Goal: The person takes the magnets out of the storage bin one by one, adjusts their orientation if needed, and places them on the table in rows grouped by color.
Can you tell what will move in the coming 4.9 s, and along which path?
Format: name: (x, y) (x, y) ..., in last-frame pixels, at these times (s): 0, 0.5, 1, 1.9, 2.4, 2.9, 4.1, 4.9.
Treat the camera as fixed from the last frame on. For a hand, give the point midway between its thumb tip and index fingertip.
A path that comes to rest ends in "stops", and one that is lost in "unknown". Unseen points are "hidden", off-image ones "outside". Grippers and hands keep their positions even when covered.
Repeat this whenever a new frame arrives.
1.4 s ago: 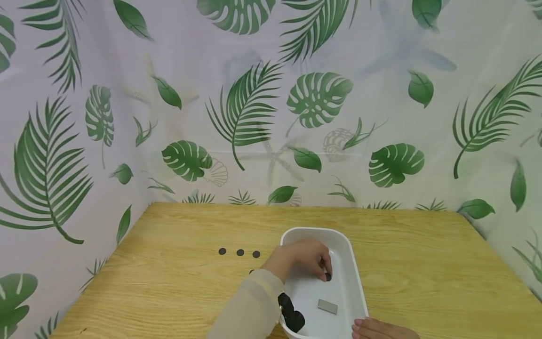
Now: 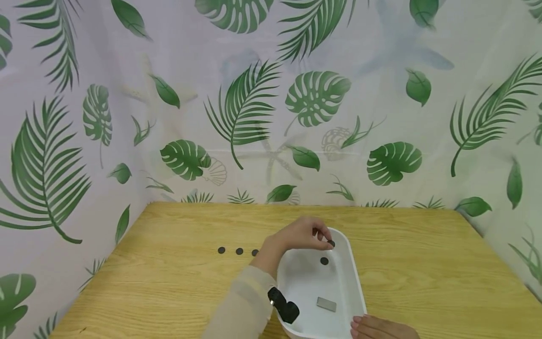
black round magnet: (332, 244) (314, 245) (302, 248) (265, 255) (245, 258) (235, 262) (236, 268) (235, 270)
left hand: (333, 239) (319, 241) (306, 243) (273, 249) (255, 252) (246, 256) (248, 262) (249, 256)

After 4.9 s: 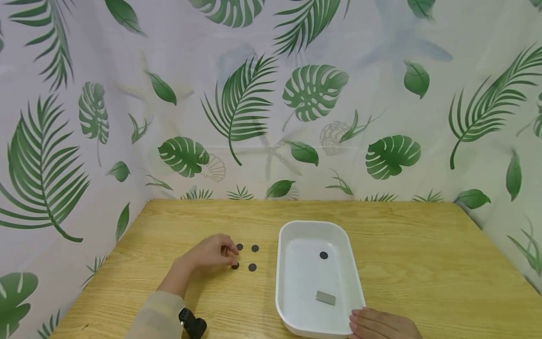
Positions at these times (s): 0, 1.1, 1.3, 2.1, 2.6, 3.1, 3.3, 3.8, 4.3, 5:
left hand: (249, 252) (278, 235) (287, 233) (314, 229) (332, 235) (335, 241) (333, 243) (328, 248) (326, 253) (327, 254)

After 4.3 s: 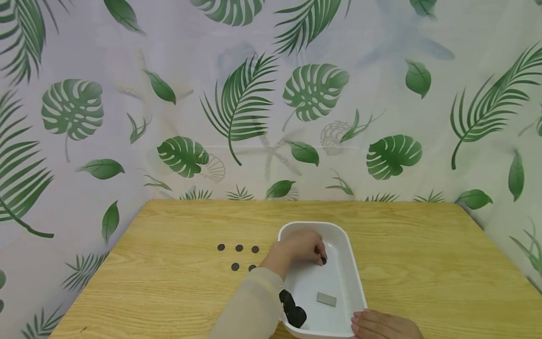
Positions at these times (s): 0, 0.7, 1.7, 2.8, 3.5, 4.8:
black round magnet: (324, 260) (324, 263) (327, 248) (297, 246) (263, 250) (219, 260)
left hand: (327, 254) (327, 255) (330, 243) (302, 241) (272, 245) (232, 253)

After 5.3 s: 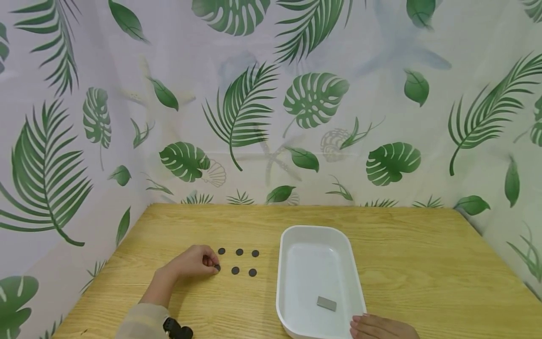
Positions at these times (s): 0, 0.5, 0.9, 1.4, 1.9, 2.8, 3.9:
left hand: (231, 260) (231, 260) (231, 260) (232, 257) (244, 246) (284, 244) (324, 253)

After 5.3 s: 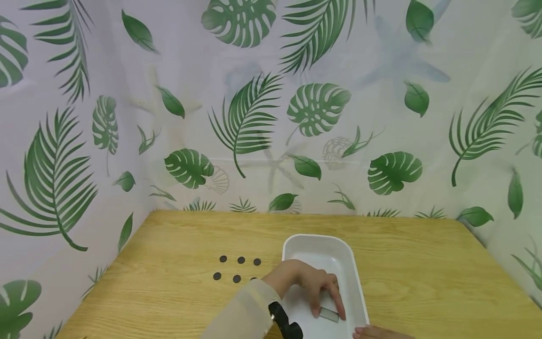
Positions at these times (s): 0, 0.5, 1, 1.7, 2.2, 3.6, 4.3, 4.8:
silver rectangular magnet: (329, 315) (329, 310) (332, 297) (329, 294) (331, 295) (334, 291) (340, 277) (337, 274)
left hand: (333, 302) (333, 299) (336, 287) (334, 285) (332, 284) (334, 281) (339, 269) (335, 265)

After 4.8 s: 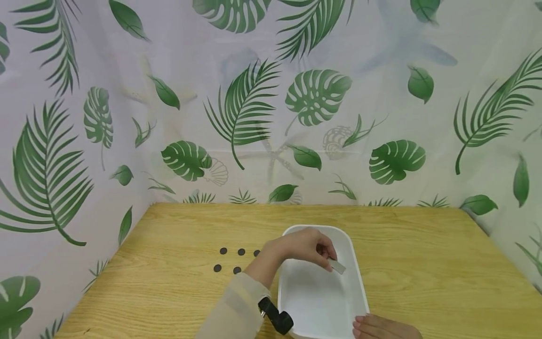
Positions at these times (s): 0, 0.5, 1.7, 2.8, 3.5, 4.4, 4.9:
silver rectangular magnet: (337, 266) (321, 271) (261, 279) (231, 291) stops
left hand: (335, 257) (321, 262) (268, 272) (242, 282) stops

